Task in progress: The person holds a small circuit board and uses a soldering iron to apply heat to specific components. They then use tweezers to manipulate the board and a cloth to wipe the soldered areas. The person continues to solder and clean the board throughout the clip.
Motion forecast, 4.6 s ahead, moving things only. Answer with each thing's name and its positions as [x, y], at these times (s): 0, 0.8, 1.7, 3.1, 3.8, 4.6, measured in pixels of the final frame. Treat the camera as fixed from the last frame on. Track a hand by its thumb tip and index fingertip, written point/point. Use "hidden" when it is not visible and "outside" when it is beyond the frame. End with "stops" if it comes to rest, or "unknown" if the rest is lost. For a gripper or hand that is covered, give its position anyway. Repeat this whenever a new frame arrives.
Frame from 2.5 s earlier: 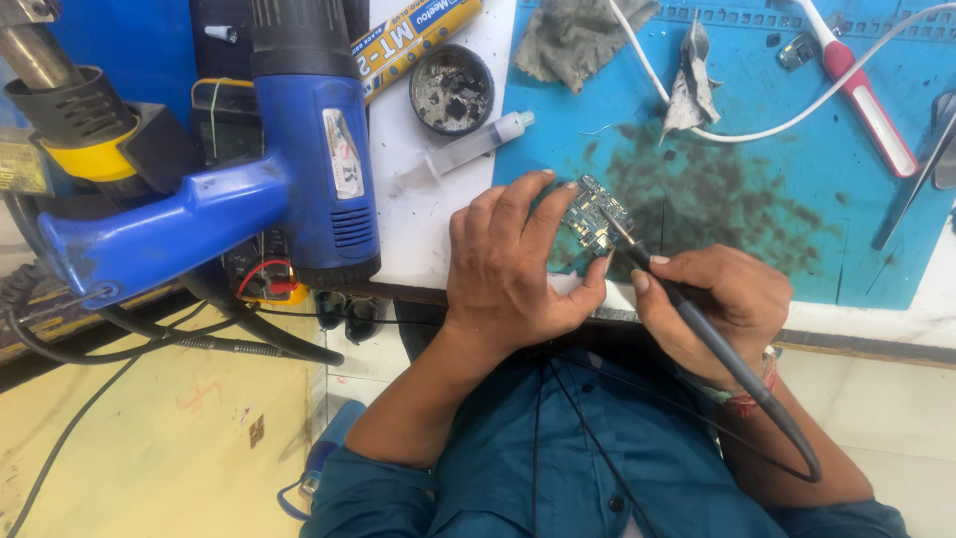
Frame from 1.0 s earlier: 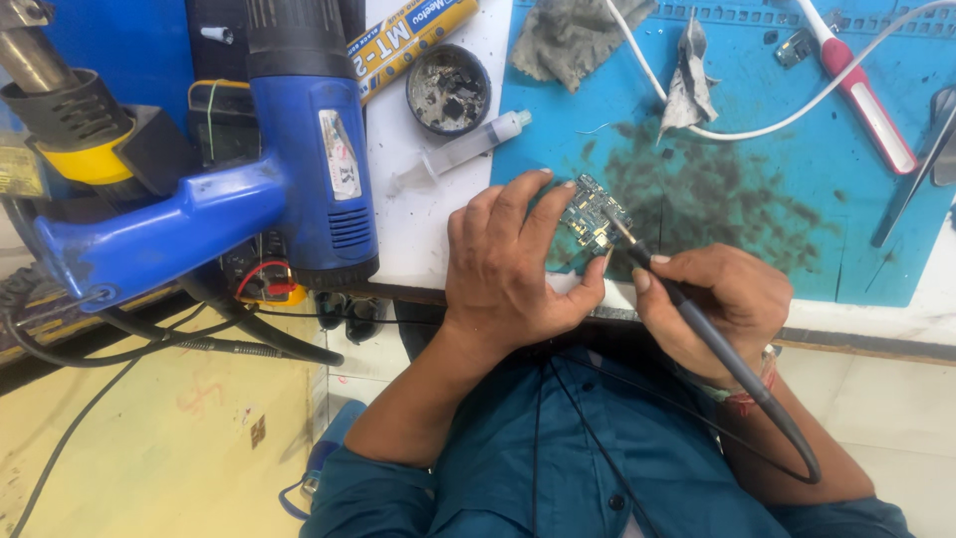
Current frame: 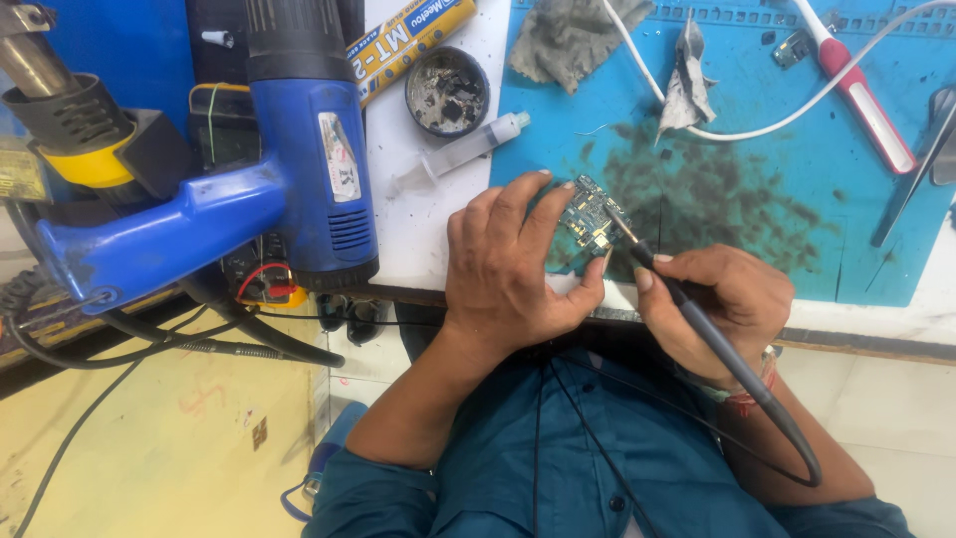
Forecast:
dark gray soldering iron: [705, 327] [704, 326] [708, 327] [726, 332] [710, 333] [707, 332]
right hand: [644, 270]/[668, 265] [640, 271]/[664, 261] [647, 268]/[670, 262] [663, 272]/[678, 262] [647, 276]/[670, 271] [642, 277]/[666, 272]

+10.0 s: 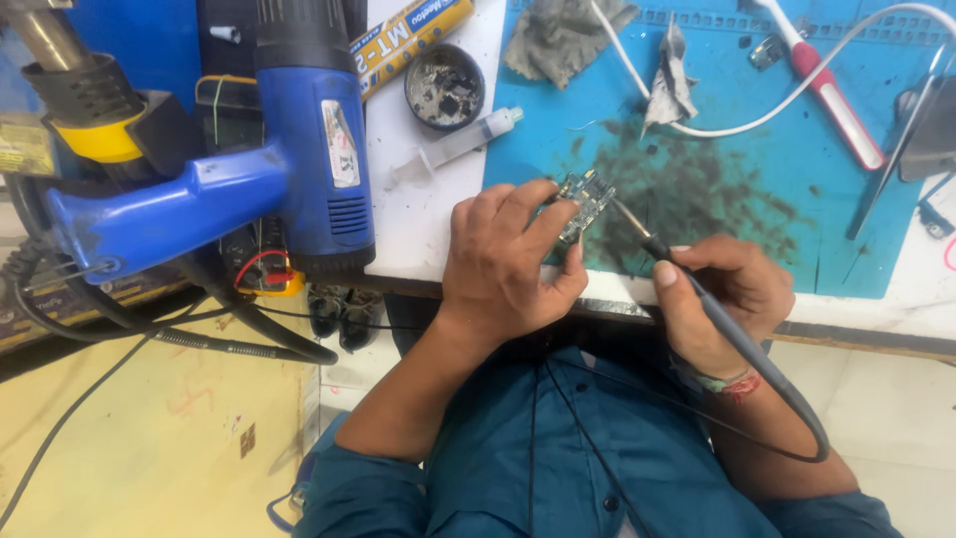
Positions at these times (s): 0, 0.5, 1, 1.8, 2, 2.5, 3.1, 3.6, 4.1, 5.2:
dark gray soldering iron: [720, 317] [736, 315] [688, 322] stops
left hand: [574, 248]/[571, 201] [554, 234]/[593, 174] [568, 246]/[551, 200] stops
right hand: [669, 264]/[686, 255] [678, 255]/[695, 245] [617, 271]/[641, 262] stops

